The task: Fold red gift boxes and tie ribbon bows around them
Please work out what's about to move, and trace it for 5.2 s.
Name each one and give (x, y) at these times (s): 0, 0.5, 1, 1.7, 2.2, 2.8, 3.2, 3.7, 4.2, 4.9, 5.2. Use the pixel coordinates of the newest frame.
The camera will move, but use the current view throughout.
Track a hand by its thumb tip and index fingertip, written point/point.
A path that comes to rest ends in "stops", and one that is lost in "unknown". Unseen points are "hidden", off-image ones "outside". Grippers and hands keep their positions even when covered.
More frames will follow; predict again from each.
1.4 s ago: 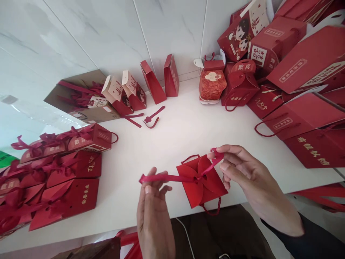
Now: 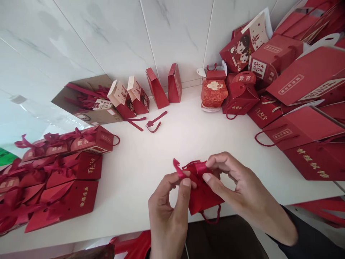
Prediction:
red satin ribbon: (193, 170) (195, 177) (196, 177) (196, 173) (195, 184) (195, 181) (197, 182) (200, 180) (198, 182) (194, 175) (195, 175)
left hand: (188, 177)/(189, 181) (192, 182)/(192, 187) (197, 187)/(198, 177) (186, 184)/(191, 179) (190, 191)/(195, 189) (193, 185)/(201, 184) (191, 182)/(197, 177) (201, 180)/(209, 175) (204, 181)/(211, 193) (196, 172)/(203, 190) (196, 173)/(200, 197)
right hand: (204, 172)/(205, 167) (205, 175)/(198, 174) (205, 177)/(196, 177) (215, 175)/(210, 176) (208, 188)/(202, 183) (207, 182)/(198, 175) (219, 174)/(211, 171) (207, 181)/(204, 184) (207, 178)/(193, 177) (210, 185)/(198, 165) (211, 172)/(205, 162)

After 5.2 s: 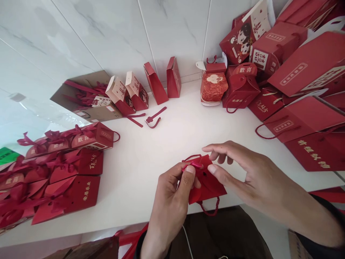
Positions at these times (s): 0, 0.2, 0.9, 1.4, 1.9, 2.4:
red satin ribbon: (194, 166) (196, 168) (197, 177) (202, 180) (200, 185) (198, 185)
left hand: (195, 164)/(199, 187) (195, 165)/(207, 177) (194, 179)/(200, 173) (190, 184)/(198, 182) (181, 198)/(188, 197) (176, 200)/(179, 204)
right hand: (210, 163)/(204, 154) (205, 167)/(201, 169) (206, 178)/(196, 170) (205, 171)/(202, 176) (217, 168)/(216, 173) (220, 165)/(219, 170)

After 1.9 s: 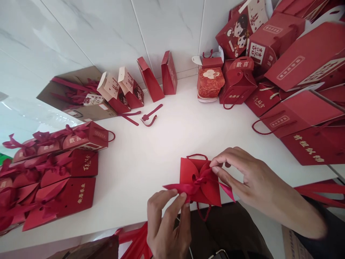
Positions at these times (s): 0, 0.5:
left hand: (178, 198)/(185, 197) (173, 200)/(176, 204)

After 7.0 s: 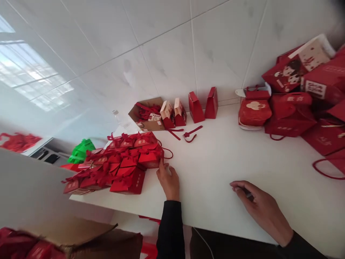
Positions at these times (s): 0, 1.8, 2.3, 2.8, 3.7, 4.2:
red gift box with rounded flaps: hidden outside outside (337, 109) (212, 159) (209, 158)
left hand: (171, 163)/(165, 157) (196, 144)/(191, 136) (191, 147)/(188, 139) (191, 148)/(189, 139) (192, 148)/(197, 140) (188, 148)/(192, 144)
right hand: (234, 186)/(230, 187) outside outside (334, 101)/outside (224, 157)/(219, 155) (205, 137)/(206, 145)

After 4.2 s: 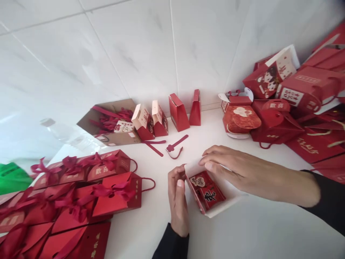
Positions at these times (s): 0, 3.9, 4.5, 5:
red gift box with rounded flaps: (209, 190) (228, 198) (234, 216) (237, 217)
red satin ribbon: hidden outside (272, 245) (286, 257)
left hand: (178, 179)/(184, 169) (207, 187)/(199, 175) (222, 214)/(223, 208) (220, 205)/(197, 181)
right hand: (205, 165)/(205, 173) outside (260, 222)/(238, 195) (272, 235)/(244, 198)

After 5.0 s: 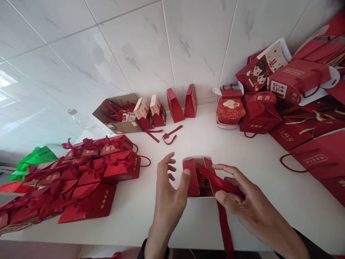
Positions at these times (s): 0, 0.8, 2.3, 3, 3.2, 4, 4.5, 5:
red gift box with rounded flaps: (198, 177) (202, 180) (209, 191) (212, 192) (213, 194) (208, 199) stops
red satin ribbon: (222, 198) (234, 194) (233, 203) (230, 216) (230, 221) (231, 208) stops
left hand: (187, 169)/(176, 156) (175, 176)/(185, 172) (185, 181)/(195, 186) (208, 187)/(204, 179) (206, 187)/(211, 180) (203, 196)/(205, 186) (207, 198)/(209, 186) (207, 198)/(208, 186)
right hand: (213, 183)/(209, 168) (235, 168)/(235, 164) (227, 197)/(232, 172) (225, 193)/(218, 181) (221, 203)/(214, 185) (227, 186)/(240, 206) (220, 185)/(236, 204) (220, 186)/(234, 203)

